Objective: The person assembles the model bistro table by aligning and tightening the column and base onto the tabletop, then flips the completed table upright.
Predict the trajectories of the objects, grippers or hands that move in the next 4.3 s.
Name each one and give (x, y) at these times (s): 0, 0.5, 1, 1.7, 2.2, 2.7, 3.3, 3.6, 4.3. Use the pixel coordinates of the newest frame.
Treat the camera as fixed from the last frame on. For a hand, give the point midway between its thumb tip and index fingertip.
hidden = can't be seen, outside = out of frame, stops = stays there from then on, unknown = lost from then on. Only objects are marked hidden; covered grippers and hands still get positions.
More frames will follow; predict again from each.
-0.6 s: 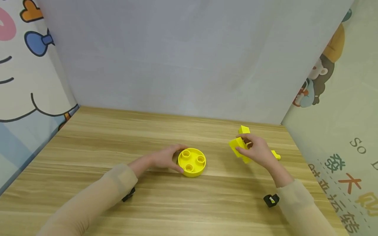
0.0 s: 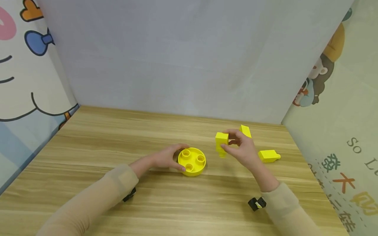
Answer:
yellow square leg with threaded tip: (221, 144) (210, 146) (205, 151) (205, 152) (204, 152) stops
right hand: (218, 138) (208, 142) (203, 147) (203, 148) (199, 149) (195, 148) (195, 145) (192, 146) (196, 145)

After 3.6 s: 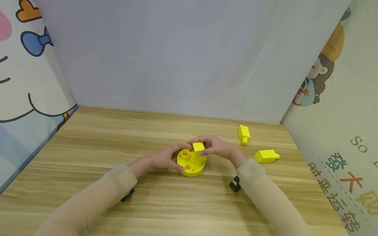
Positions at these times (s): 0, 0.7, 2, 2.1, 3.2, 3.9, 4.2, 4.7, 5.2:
right hand: (191, 146) (195, 145) (199, 144) (199, 145) (201, 149) (198, 152) (197, 149) (197, 150) (194, 148)

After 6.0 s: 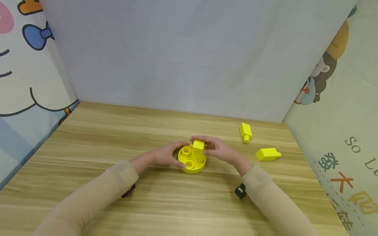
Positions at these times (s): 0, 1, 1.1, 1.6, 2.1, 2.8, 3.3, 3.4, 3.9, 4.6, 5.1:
round yellow tabletop with three sockets: (192, 159) (192, 159) (192, 159) (192, 159) (192, 159) (192, 160) (192, 160) (192, 160) (191, 161) (187, 160) (183, 161)
yellow square leg with threaded tip: (198, 149) (204, 148) (204, 148) (205, 151) (205, 151) (206, 152) (206, 152) (206, 152) (207, 152) (201, 157) (194, 160)
yellow square leg with threaded tip: (268, 154) (268, 154) (268, 154) (268, 154) (268, 154) (268, 154) (268, 154) (268, 154) (266, 155) (265, 155) (261, 147)
left hand: (186, 152) (187, 153) (187, 152) (187, 153) (187, 153) (187, 148) (198, 142) (200, 142) (205, 148) (200, 151) (194, 156)
right hand: (194, 144) (200, 141) (200, 141) (200, 143) (199, 147) (211, 142) (236, 148) (241, 149) (253, 151) (255, 152) (253, 144)

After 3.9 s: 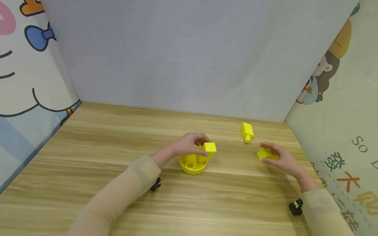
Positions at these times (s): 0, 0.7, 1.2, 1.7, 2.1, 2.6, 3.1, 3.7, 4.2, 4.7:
round yellow tabletop with three sockets: (193, 160) (189, 160) (185, 160) (184, 161) (186, 161) (192, 161) (196, 160) (197, 157) (197, 153) (197, 153)
yellow square leg with threaded tip: (209, 151) (202, 156) (196, 160) (194, 160) (194, 161) (196, 165) (192, 164) (190, 155) (188, 149) (188, 149)
yellow square leg with threaded tip: (267, 154) (266, 154) (263, 146) (254, 138) (238, 136) (226, 137) (220, 141) (212, 148) (209, 148) (208, 147)
left hand: (206, 147) (202, 151) (196, 155) (193, 155) (193, 161) (193, 163) (189, 159) (188, 149) (185, 142) (186, 144)
right hand: (254, 150) (256, 151) (254, 143) (247, 133) (233, 131) (222, 134) (216, 138) (209, 143) (206, 144) (205, 143)

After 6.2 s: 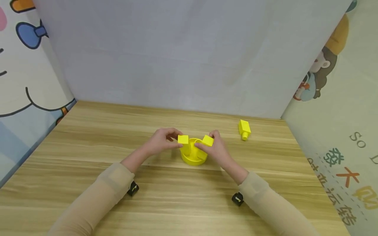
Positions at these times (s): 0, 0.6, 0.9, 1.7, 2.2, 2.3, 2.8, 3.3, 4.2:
right hand: (199, 140) (204, 134) (204, 138) (201, 146) (203, 145) (203, 145) (197, 148) (195, 148) (196, 143)

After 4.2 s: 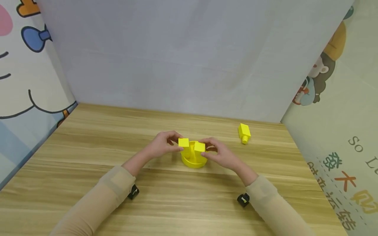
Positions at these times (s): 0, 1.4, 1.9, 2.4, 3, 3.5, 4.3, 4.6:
right hand: (197, 146) (198, 142) (200, 146) (200, 144) (201, 149) (199, 154) stops

